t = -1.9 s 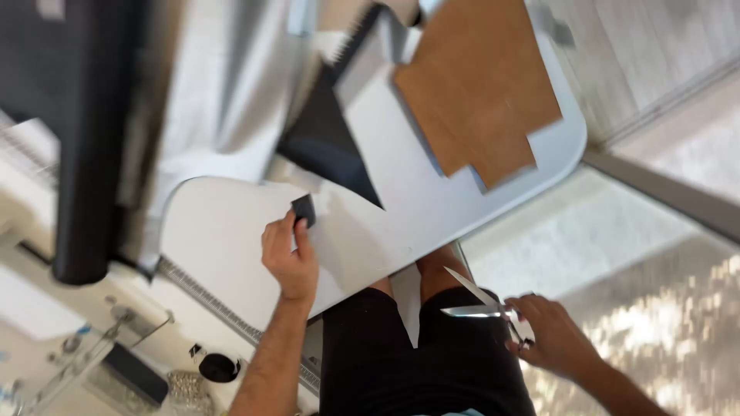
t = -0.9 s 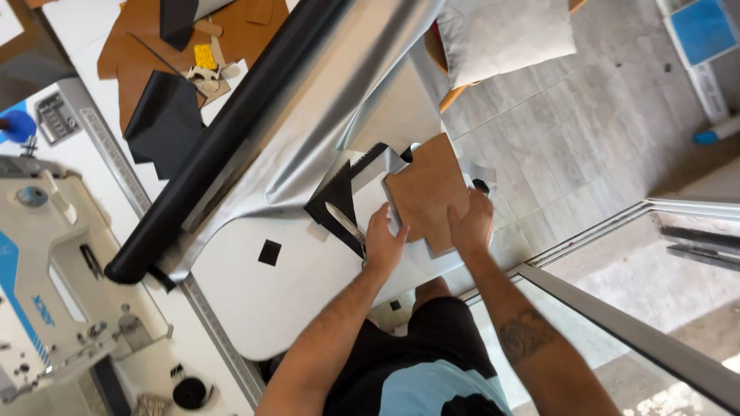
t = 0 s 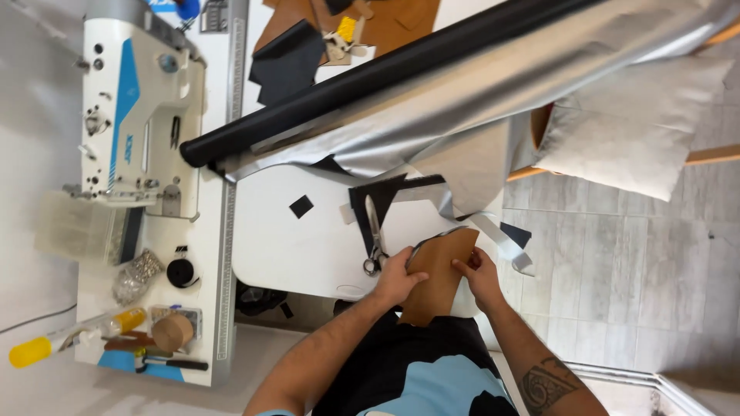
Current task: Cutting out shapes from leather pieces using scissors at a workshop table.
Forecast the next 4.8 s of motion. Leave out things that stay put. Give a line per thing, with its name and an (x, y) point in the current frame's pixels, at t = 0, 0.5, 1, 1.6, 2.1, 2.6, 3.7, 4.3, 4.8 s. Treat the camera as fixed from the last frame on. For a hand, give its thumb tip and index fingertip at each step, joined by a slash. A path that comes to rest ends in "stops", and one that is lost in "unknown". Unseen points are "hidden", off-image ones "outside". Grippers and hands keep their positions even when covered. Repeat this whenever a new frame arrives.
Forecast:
brown leather panel with a tab: (437, 274) (419, 248) (422, 250) (415, 245) (402, 236) (341, 249) stops
black and silver fabric panel: (428, 240) (368, 197) (291, 96) (300, 90) (250, 93) (313, 216) (282, 179) (264, 269) (320, 236)
black and silver fabric panel: (286, 64) (286, 64) (286, 64) (291, 38) (214, 38) (305, 182) (398, 210) (353, 212) (332, 187)
left hand: (427, 271)/(418, 260) (347, 172)/(345, 174) (267, 68)/(261, 71) (260, 81)/(267, 72) (227, 104)/(214, 89) (271, 215)/(268, 204) (258, 192)/(248, 187) (253, 230)/(255, 224) (315, 201)/(315, 199)
right hand: (447, 257)/(462, 244) (444, 243)/(454, 240) (440, 241)/(458, 240) (437, 239)/(449, 240) (442, 235)/(460, 234) (357, 179)/(356, 168) (413, 218)/(410, 210) (377, 221)/(378, 189) (389, 177)/(395, 164)

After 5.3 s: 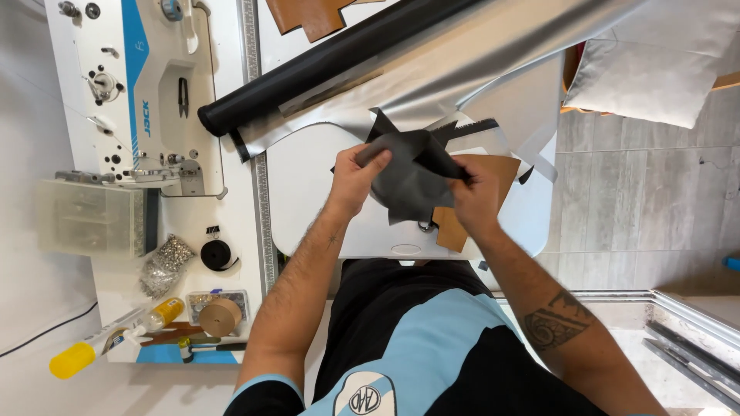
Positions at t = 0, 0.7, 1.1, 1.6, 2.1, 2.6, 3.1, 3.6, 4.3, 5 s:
black and silver fabric panel: (407, 187) (427, 237) (423, 219) (420, 191) (411, 183) (398, 184) (407, 183) (421, 207) (436, 188) (449, 214)
black and silver fabric panel: (416, 148) (371, 182) (388, 174) (404, 156) (418, 149) (420, 148) (368, 139) (358, 167) (341, 187) (341, 187)
left hand: (392, 153)/(389, 157) (373, 171)/(379, 123) (371, 171)/(367, 124) (386, 184)/(384, 140) (385, 159)/(360, 106) (367, 162)/(347, 122) (360, 157)/(340, 123) (333, 172)/(321, 165) (408, 288)/(445, 270) (374, 225)/(382, 223)
right hand: (449, 178)/(445, 158) (449, 216)/(440, 217) (447, 199)/(443, 194) (431, 188)/(430, 180) (435, 183)/(449, 148) (441, 179)/(447, 166) (462, 185)/(462, 182) (469, 211)/(471, 208) (496, 238)/(507, 237) (487, 230)/(492, 231)

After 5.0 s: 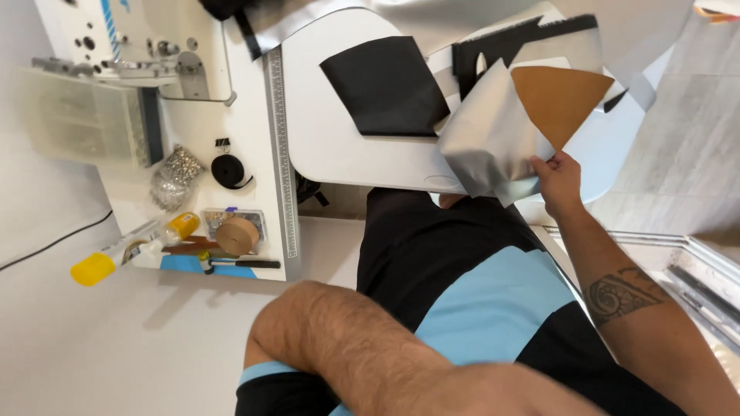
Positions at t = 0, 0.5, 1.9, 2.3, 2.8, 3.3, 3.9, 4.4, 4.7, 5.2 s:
black and silver fabric panel: (491, 136) (495, 133) (492, 136) (488, 138) (488, 136) (472, 103) (397, 144) (390, 134) (406, 138) (428, 87)
black and silver fabric panel: (386, 88) (386, 88) (397, 84) (375, 81) (368, 83) (361, 71) stops
left hand: (425, 152)/(432, 149) (383, 164)/(382, 168) (384, 125)/(354, 122) (347, 110)/(333, 98) (363, 133)/(346, 119) (445, 138)/(444, 120) (372, 151)/(373, 143) (362, 148)/(359, 137) (386, 138)/(382, 119) (378, 104)/(376, 78)
right hand: (535, 160)/(540, 161) (534, 152)/(542, 157) (531, 160)/(535, 157) (530, 164)/(536, 161) (527, 160)/(533, 159) (462, 157)/(465, 154) (422, 181)/(421, 172) (430, 139)/(435, 126) (438, 126)/(435, 133) (466, 45)/(486, 14)

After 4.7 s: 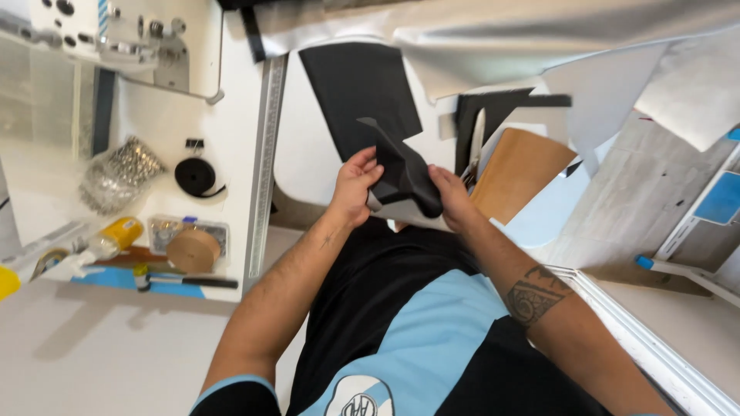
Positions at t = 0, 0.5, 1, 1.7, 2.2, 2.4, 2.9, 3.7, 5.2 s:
brown leather panel with a tab: (516, 173) (516, 173) (516, 173) (516, 173) (516, 173) (521, 175) (493, 143) (406, 126) (429, 168)
black and silver fabric panel: (402, 171) (458, 125) (419, 57) (417, 106) (430, 114) stops
black and silver fabric panel: (361, 95) (361, 95) (345, 94) (322, 114) (312, 118) (314, 114) (314, 122) stops
left hand: (383, 168)/(380, 148) (387, 136)/(389, 111) (352, 132)/(329, 104) (311, 151)/(287, 118) (318, 155)/(300, 122) (349, 157)/(344, 123) (377, 188)/(383, 164) (379, 170)/(374, 153) (389, 150)/(385, 137)
right hand: (431, 164)/(423, 167) (479, 101)/(499, 77) (465, 85)/(493, 59) (450, 111)/(461, 83) (488, 208)/(510, 191) (467, 199)/(495, 181) (476, 168)/(484, 168) (423, 159)/(429, 147) (447, 156)/(440, 142)

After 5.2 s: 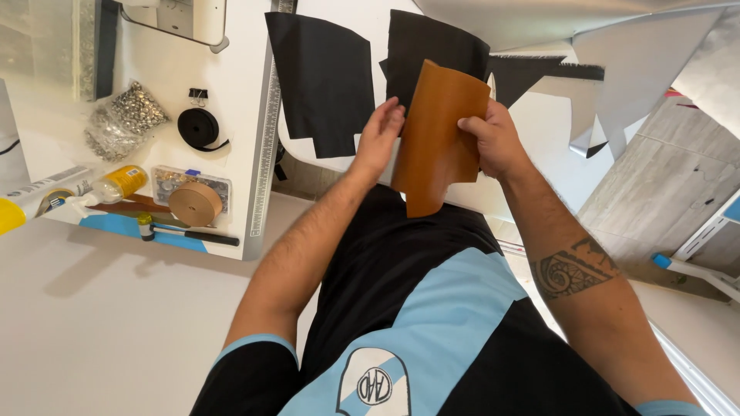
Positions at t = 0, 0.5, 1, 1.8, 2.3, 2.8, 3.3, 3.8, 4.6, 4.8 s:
brown leather panel with a tab: (441, 136) (439, 88) (436, 87) (349, 99) (403, 128) (502, 144) (451, 144) (446, 147) (429, 116) (427, 112)
left hand: (398, 112)/(396, 99) (396, 95)/(391, 66) (395, 97)/(393, 74) (309, 116)/(296, 90) (363, 128)/(356, 102) (470, 137)/(473, 120) (429, 132)/(436, 122) (431, 131)/(436, 118) (395, 119)/(395, 107) (398, 116)/(395, 103)
right hand: (461, 123)/(454, 107) (474, 88)/(476, 76) (472, 89)/(475, 75) (379, 115)/(395, 72) (429, 131)/(437, 112) (451, 160)/(468, 122) (471, 176)/(477, 159) (480, 157)/(484, 149) (466, 139)/(469, 126) (468, 138)/(473, 124)

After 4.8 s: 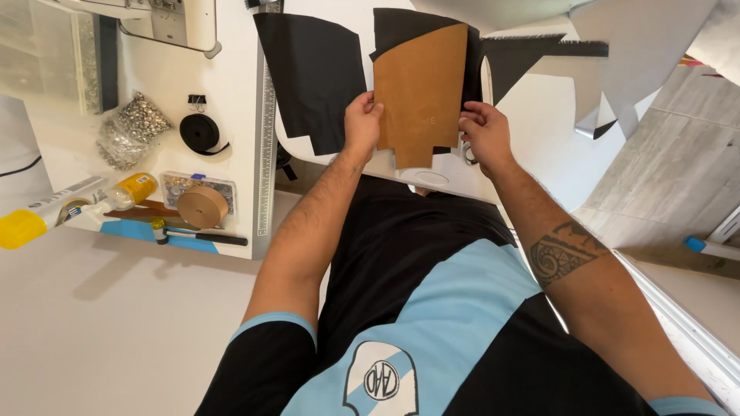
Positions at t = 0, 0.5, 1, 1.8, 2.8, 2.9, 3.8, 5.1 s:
brown leather panel with a tab: (420, 96) (418, 98) (420, 98) (421, 97) (424, 101) (424, 101) (447, 92) (623, 200)
black and silver fabric panel: (405, 27) (405, 27) (405, 27) (405, 27) (405, 27) (405, 27) (405, 27) (327, 70)
black and silver fabric panel: (313, 79) (313, 79) (313, 79) (313, 79) (313, 79) (313, 79) (313, 79) (278, 59)
left hand: (389, 102)/(385, 89) (385, 106)/(385, 96) (385, 105)/(388, 97) (386, 105)/(388, 96) (392, 106)/(390, 99) (391, 106)/(390, 99) (421, 115)/(415, 91) (349, 101)/(307, 86)
right hand: (461, 119)/(466, 104) (451, 119)/(460, 105) (450, 121)/(460, 104) (450, 119)/(461, 103) (456, 122)/(464, 109) (457, 122)/(465, 110) (466, 96)/(466, 87) (644, 216)/(646, 205)

